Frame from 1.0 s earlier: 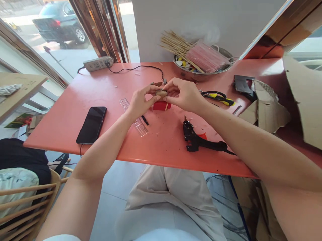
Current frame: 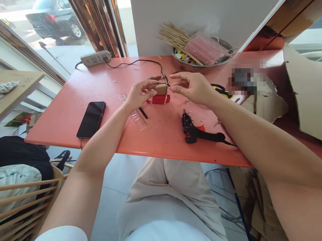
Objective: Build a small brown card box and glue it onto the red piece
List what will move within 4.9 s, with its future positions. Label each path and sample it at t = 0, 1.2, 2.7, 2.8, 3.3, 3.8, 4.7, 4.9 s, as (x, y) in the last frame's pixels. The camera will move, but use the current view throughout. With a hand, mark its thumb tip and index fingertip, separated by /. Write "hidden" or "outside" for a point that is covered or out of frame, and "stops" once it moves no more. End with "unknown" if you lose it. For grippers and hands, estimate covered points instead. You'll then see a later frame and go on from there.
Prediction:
small brown card box: (161, 89) (161, 86) (159, 82) (160, 83) (163, 87) (164, 87) (161, 83) (161, 82)
black-handled scissors: (216, 88) (216, 88) (193, 99) (187, 100) (184, 101) (185, 101) (225, 77) (195, 98)
left hand: (156, 94)/(158, 84) (145, 75)/(144, 73) (158, 82)/(157, 64) (160, 83)/(161, 65) (166, 86)/(165, 78) (166, 88)/(166, 78) (162, 80)/(159, 63) (162, 80)/(158, 63)
right hand: (165, 91)/(164, 79) (155, 90)/(158, 85) (182, 105)/(187, 101) (181, 109)/(185, 102) (182, 109)/(184, 102) (181, 105)/(183, 107) (209, 73)/(214, 87) (183, 103)/(192, 101)

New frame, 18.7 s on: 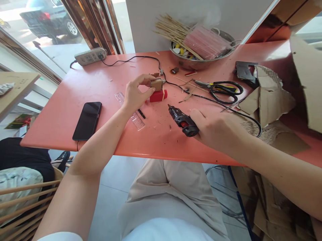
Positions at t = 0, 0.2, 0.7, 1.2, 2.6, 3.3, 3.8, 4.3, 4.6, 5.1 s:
small brown card box: (156, 85) (157, 85) (157, 85) (157, 86) (156, 86) (157, 86) (157, 85) (146, 74) (129, 65) (149, 80)
red craft piece: (157, 96) (157, 96) (157, 96) (157, 96) (156, 96) (156, 95) (156, 96) (148, 85) (134, 78) (153, 90)
black hot glue gun: (187, 124) (191, 128) (191, 131) stops
left hand: (149, 90)/(155, 79) (148, 90)/(154, 80) (149, 90)/(155, 81) (151, 90)/(155, 81) (153, 100)/(153, 90) (152, 99)/(154, 91) (153, 99)/(154, 91) (143, 90)/(143, 81) (133, 83)/(130, 75) (151, 94)/(149, 86)
right hand: (187, 120)/(189, 123) (192, 124)/(192, 126) (189, 130)/(187, 123) (185, 135)/(186, 124) (158, 88)/(152, 86) (158, 88)/(152, 85) (157, 90)/(150, 82) (152, 91)/(158, 96) (147, 171)/(147, 174) (224, 88)/(229, 92)

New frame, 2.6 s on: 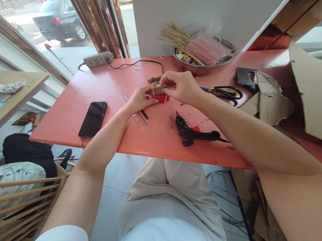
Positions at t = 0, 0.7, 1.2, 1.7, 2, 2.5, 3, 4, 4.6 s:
small brown card box: (159, 89) (160, 89) (160, 88) (151, 77) (134, 69) (153, 83) (147, 77) (159, 87) (160, 88)
red craft piece: (159, 98) (159, 98) (159, 98) (152, 87) (138, 80) (156, 92) (150, 87) (158, 96) (161, 97)
black pen: (144, 114) (144, 114) (144, 114) (144, 114) (144, 114) (144, 114) (144, 114) (191, 82) (232, 59)
left hand: (156, 102)/(156, 93) (155, 101)/(157, 93) (156, 101)/(157, 94) (147, 92)/(147, 84) (138, 85)/(135, 78) (154, 96)/(152, 88) (147, 91)/(146, 83) (155, 100)/(158, 90) (156, 98)/(152, 74)
right hand: (161, 90)/(156, 89) (161, 90)/(155, 87) (161, 92)/(154, 85) (155, 93)/(161, 98) (148, 168)/(148, 171) (225, 93)/(229, 96) (174, 105)/(173, 108) (182, 89)/(185, 83) (213, 54)/(207, 60)

